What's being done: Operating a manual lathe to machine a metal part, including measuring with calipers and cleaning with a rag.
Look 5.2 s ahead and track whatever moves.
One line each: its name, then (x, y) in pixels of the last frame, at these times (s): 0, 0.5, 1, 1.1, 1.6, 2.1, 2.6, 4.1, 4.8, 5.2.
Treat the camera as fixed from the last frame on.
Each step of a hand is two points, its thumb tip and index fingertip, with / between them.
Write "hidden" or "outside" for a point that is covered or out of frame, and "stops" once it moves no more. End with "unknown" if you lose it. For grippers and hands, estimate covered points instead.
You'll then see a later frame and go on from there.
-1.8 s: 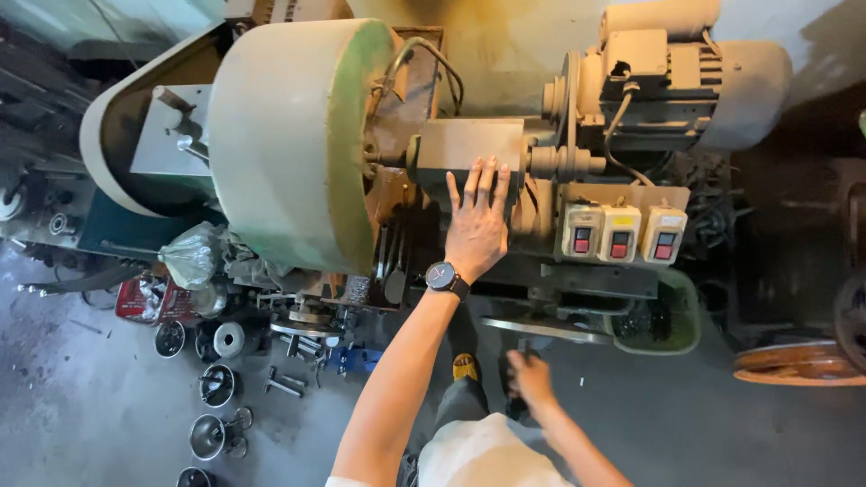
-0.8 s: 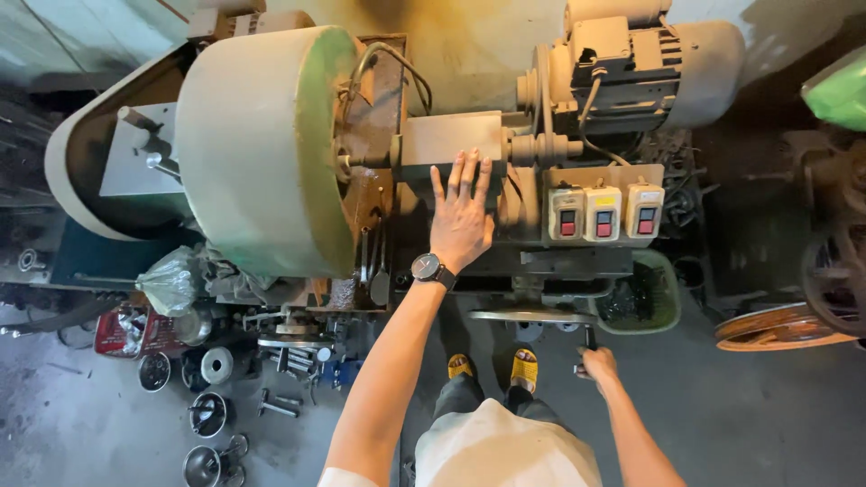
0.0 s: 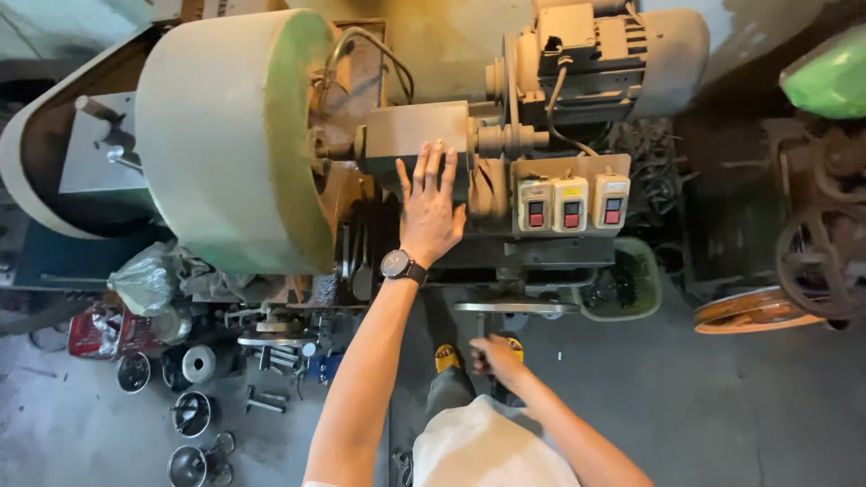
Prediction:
large metal handwheel with crank: (517, 307) (510, 306) (516, 309) (517, 308) (513, 311) (514, 309) (516, 311) (518, 319) (516, 340) (513, 323)
left hand: (462, 209)/(451, 148) (463, 212)/(452, 150) (461, 211)/(447, 150) (456, 214)/(447, 150) (467, 200)/(455, 154) (463, 210)/(452, 154) (457, 215)/(449, 152) (550, 274)/(556, 228) (467, 334)/(461, 308) (499, 309)/(495, 286)
right hand: (476, 341)/(478, 345) (560, 336)/(562, 345) (455, 336)/(458, 346) (448, 338)/(451, 349) (556, 344)/(559, 351) (527, 347)/(528, 355) (454, 342)/(455, 350) (579, 279)/(592, 229) (514, 354)/(525, 345) (466, 350)/(472, 343)

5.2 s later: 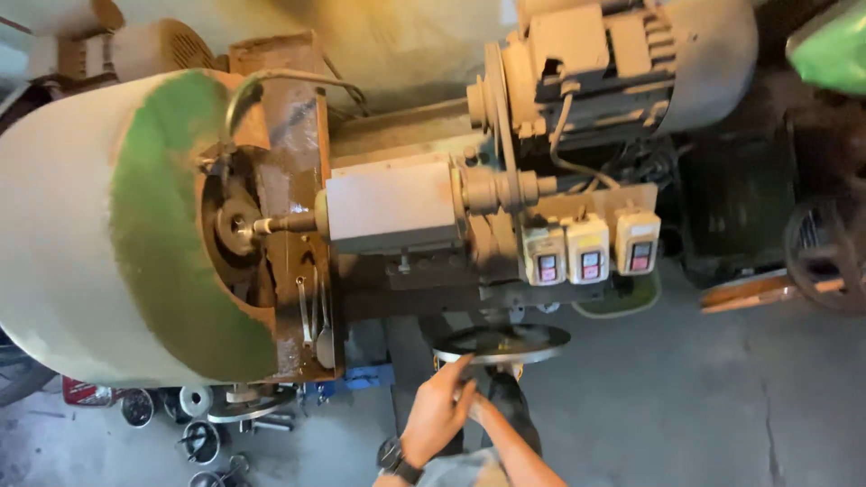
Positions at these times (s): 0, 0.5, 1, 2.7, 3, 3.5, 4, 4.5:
large metal handwheel with crank: (501, 345) (522, 364) (472, 348) (492, 359) stops
green hinged chuck guard: (129, 230) (129, 230) (129, 230) (100, 37) (139, 67) stops
small steel pin with needle bearing: outside outside outside outside outside (5, 273) (258, 394) (220, 349)
left hand: (470, 388)/(466, 360) (463, 408)/(461, 381) (399, 415)/(394, 391) outside unknown
right hand: (451, 382)/(458, 371) (512, 362)/(515, 354) (517, 370)/(513, 373) (329, 368)/(329, 357) (210, 365)/(205, 354) (26, 318)/(37, 305) (264, 405)/(268, 381) (250, 358)/(248, 329)

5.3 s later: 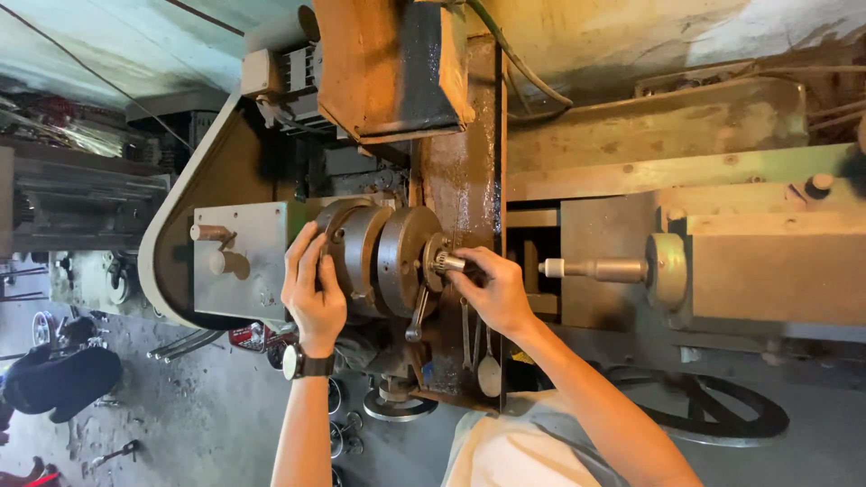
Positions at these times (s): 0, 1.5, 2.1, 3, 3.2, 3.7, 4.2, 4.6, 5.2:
round steel lathe chuck: (379, 257) (384, 256) (381, 261) (363, 266) (364, 265) (366, 265) (341, 266) stops
long metal spoon: (489, 358) (489, 358) (489, 358) (481, 340) (481, 340) (465, 405) (389, 414) (416, 375) (409, 386)
left hand: (322, 254)/(322, 234) (328, 256)/(330, 235) (324, 261)/(325, 241) (325, 266)/(291, 239) (331, 267)/(295, 240) (351, 309)/(303, 295) (454, 235)/(462, 224) (461, 238)/(468, 220) (476, 223)/(478, 217)
right hand: (451, 274)/(456, 251) (464, 182)/(419, 203) (460, 189)/(419, 216) (485, 365)/(503, 355) (487, 357)/(502, 355) (482, 415)/(472, 406) (409, 382)/(388, 366) (423, 352)/(414, 336) (429, 359)/(417, 340)

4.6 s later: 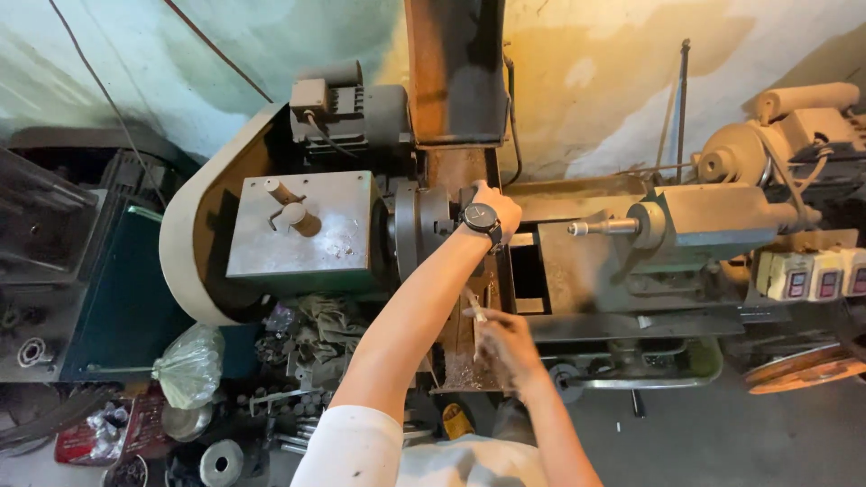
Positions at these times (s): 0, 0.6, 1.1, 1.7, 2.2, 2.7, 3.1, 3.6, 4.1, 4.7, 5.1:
small steel pin with needle bearing: hidden hidden hidden (321, 242) (294, 238) (304, 234) stops
long metal spoon: (484, 331) (480, 342) (510, 340) (489, 338) stops
grey-brown cleaning rag: (329, 338) (329, 338) (329, 338) (329, 338) (329, 338) (300, 352) (259, 408) outside outside outside outside
left hand: (498, 230)/(500, 220) (509, 220)/(505, 220) (534, 200)/(524, 191) (338, 244)/(315, 235) (306, 238)/(287, 234) (338, 336)/(299, 358) (274, 440)/(249, 443) outside outside outside outside
right hand: (474, 325)/(460, 316) (478, 334)/(459, 323) (515, 358)/(514, 353) (519, 360)/(521, 358) (518, 341)/(513, 337) (526, 356)/(525, 361) (437, 374)/(430, 376) (333, 455)/(316, 438) (365, 417)/(360, 403) outside/(285, 479) (324, 438)/(311, 422)

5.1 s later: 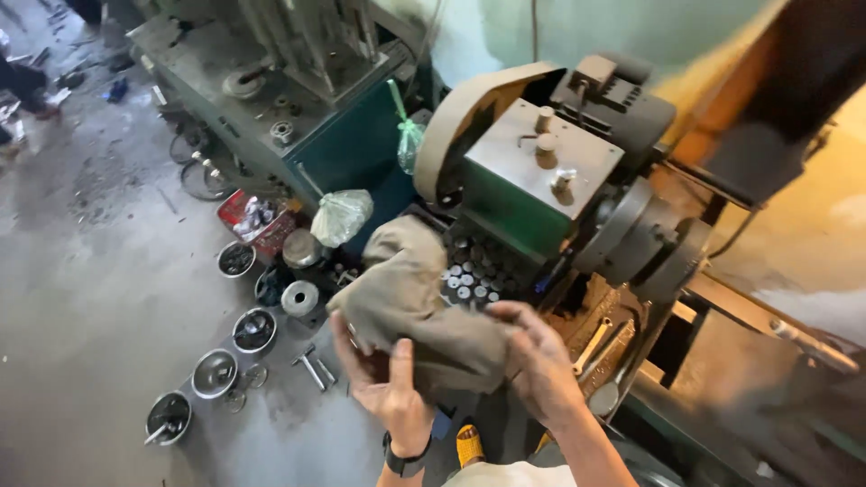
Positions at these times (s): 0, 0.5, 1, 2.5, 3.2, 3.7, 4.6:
grey-brown cleaning rag: (413, 318) (442, 342) (502, 357) hidden (526, 278) stops
right hand: (512, 330)/(498, 315) (530, 425)/(542, 409) (516, 374)/(528, 322) outside outside (849, 466)/(860, 460) outside

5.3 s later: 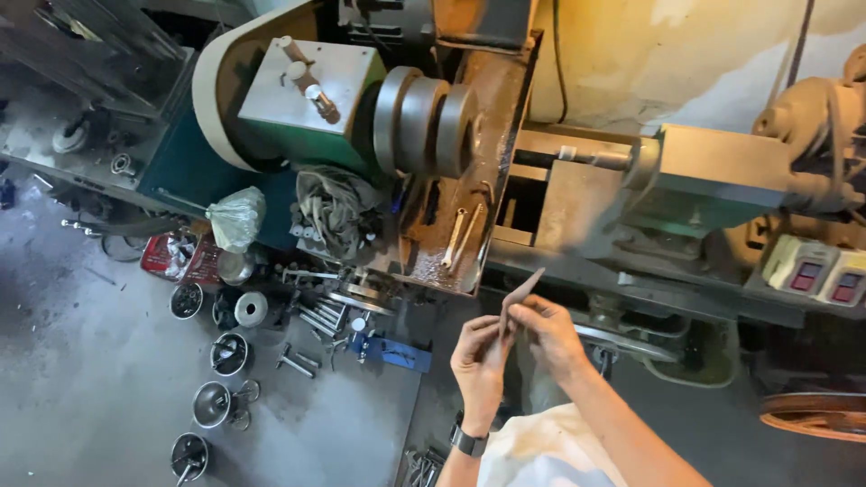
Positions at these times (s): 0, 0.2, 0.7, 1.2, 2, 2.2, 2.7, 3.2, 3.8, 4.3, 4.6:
small steel pin with needle bearing: (322, 103) (322, 103) (322, 103) (322, 103) (322, 103) (322, 103) (337, 115) stops
thin flat metal scraper: (516, 300) (524, 293) (531, 193) (510, 172) (508, 161) (508, 171) stops
left hand: (506, 339)/(503, 325) (484, 339)/(476, 319) (402, 182)/(404, 173) (373, 82)/(336, 64) (366, 86)/(328, 63) (368, 89)/(327, 66) stops
right hand: (518, 308)/(512, 305) (535, 283)/(531, 280) (539, 193)/(530, 193) (523, 183)/(513, 180) (509, 176)/(498, 155) (511, 178)/(491, 155) (506, 175)/(486, 160) stops

